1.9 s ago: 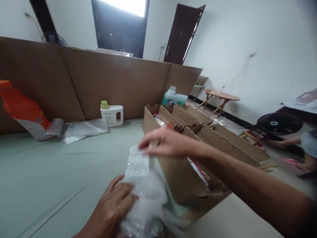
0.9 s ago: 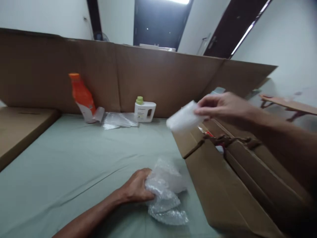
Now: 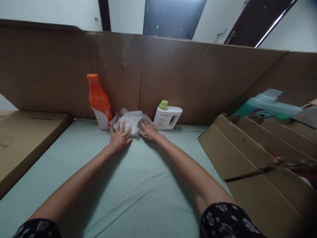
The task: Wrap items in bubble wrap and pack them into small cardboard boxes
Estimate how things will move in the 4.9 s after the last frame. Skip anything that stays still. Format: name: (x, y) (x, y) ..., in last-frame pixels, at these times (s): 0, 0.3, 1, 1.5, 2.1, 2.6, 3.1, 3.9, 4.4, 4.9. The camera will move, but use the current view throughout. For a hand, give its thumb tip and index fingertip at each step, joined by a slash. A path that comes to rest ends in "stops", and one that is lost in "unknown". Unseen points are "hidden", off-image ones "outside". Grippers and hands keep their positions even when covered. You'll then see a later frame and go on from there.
small cardboard box with red and white packet: (270, 208) (270, 208) (216, 214) (153, 222) (156, 159) (155, 158) (154, 156) (155, 167) (155, 167) (152, 162)
square bubble wrap sheet: hidden hidden hidden hidden hidden (108, 122) (67, 217) outside outside outside
left hand: (131, 138)/(131, 128) (131, 141)/(128, 130) outside/(128, 223) outside/(106, 206) (128, 181)/(126, 161) (107, 127)/(104, 123) outside outside (111, 192)/(109, 171) (130, 184)/(126, 164)
right hand: (139, 131)/(138, 123) (143, 154)/(143, 145) unknown

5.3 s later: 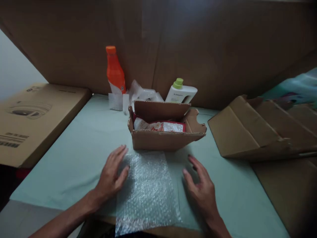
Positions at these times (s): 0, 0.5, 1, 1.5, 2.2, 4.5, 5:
small cardboard box with red and white packet: (162, 130) (162, 130) (162, 130) (162, 130) (158, 118) stops
square bubble wrap sheet: (146, 190) (141, 194) (143, 204) (143, 202) (147, 211) stops
left hand: (129, 167)/(131, 149) (129, 205)/(136, 179) (138, 199)/(145, 178) outside/(126, 210) (145, 131)/(138, 115) unknown
right hand: (182, 168)/(184, 155) (163, 213)/(161, 195) (151, 186)/(148, 172) outside/(160, 219) (168, 136)/(171, 128) unknown

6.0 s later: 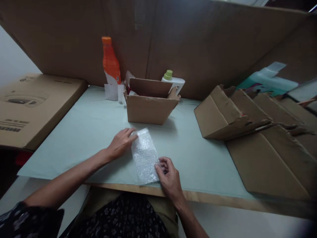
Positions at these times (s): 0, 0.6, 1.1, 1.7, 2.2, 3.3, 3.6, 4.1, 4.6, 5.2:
small cardboard box with red and white packet: (150, 103) (150, 103) (150, 103) (150, 103) (150, 103) (150, 103) (154, 103) (153, 102) (151, 104) (135, 114)
square bubble wrap sheet: (145, 157) (146, 157) (147, 155) (147, 165) (144, 158) (164, 137) (182, 81) (151, 106) (148, 127) (148, 127)
left hand: (128, 141)/(136, 138) (132, 174)/(141, 169) (136, 161)/(138, 153) (135, 174)/(141, 164) (134, 159)/(132, 148) (146, 127)/(151, 103) (139, 107)/(143, 109) (138, 106)/(144, 108) (132, 113)/(125, 100) (124, 130)/(118, 123)
right hand: (155, 165)/(156, 161) (158, 173)/(154, 167) (150, 163)/(150, 155) (149, 172)/(144, 167) (149, 165)/(146, 157) (174, 139)/(173, 135) (192, 89)/(196, 84) (160, 109)/(155, 107) (178, 107)/(180, 101) (156, 129)/(158, 121)

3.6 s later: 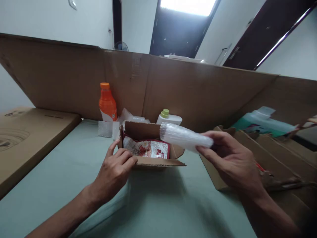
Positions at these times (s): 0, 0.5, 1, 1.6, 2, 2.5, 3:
small cardboard box with red and white packet: (150, 147) (149, 146) (147, 147) (127, 168) (136, 184) (139, 178) (111, 179)
square bubble wrap sheet: (184, 138) (146, 150) (143, 181) stops
left hand: (132, 157)/(137, 159) (131, 156)/(138, 158) (123, 161)/(116, 142) (108, 196)/(103, 177) (111, 214)/(105, 186) unknown
right hand: (197, 144)/(200, 137) (158, 153)/(152, 150) (180, 156)/(180, 145) (154, 194)/(156, 174) (161, 207)/(163, 189) (158, 207)/(161, 189) (135, 186)/(137, 172)

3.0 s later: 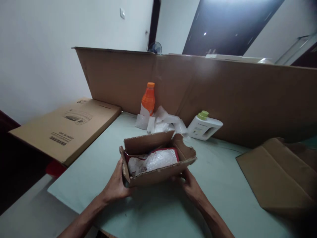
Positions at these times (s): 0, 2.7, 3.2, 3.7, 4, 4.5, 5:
small cardboard box with red and white packet: (155, 163) hidden (89, 99) stops
small cardboard box with red and yellow snack bag: (277, 177) (277, 177) (277, 177) (277, 177) (278, 180) (188, 177) (184, 165)
right hand: (172, 175)/(172, 165) (132, 163)/(127, 160) (125, 173)/(123, 169) (298, 203)/(308, 189) (287, 187)/(276, 185) (242, 223)/(258, 199) (199, 191)/(202, 175)

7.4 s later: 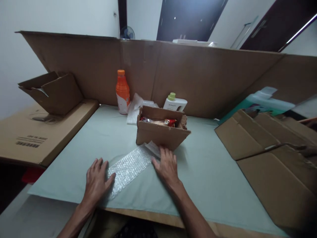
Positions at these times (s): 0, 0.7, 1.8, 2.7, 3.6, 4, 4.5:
long bubble wrap strip: (130, 168) (150, 174) (152, 174) (152, 203) (153, 179) (154, 174) (155, 172)
left hand: (111, 172)/(109, 163) (137, 146)/(133, 131) (121, 175)/(121, 162) (149, 169)/(155, 159) (145, 204)/(148, 183) (144, 187)/(147, 174) (146, 175)/(148, 165)
right hand: (155, 157)/(157, 148) (179, 156)/(185, 146) (189, 171)/(187, 164) unknown

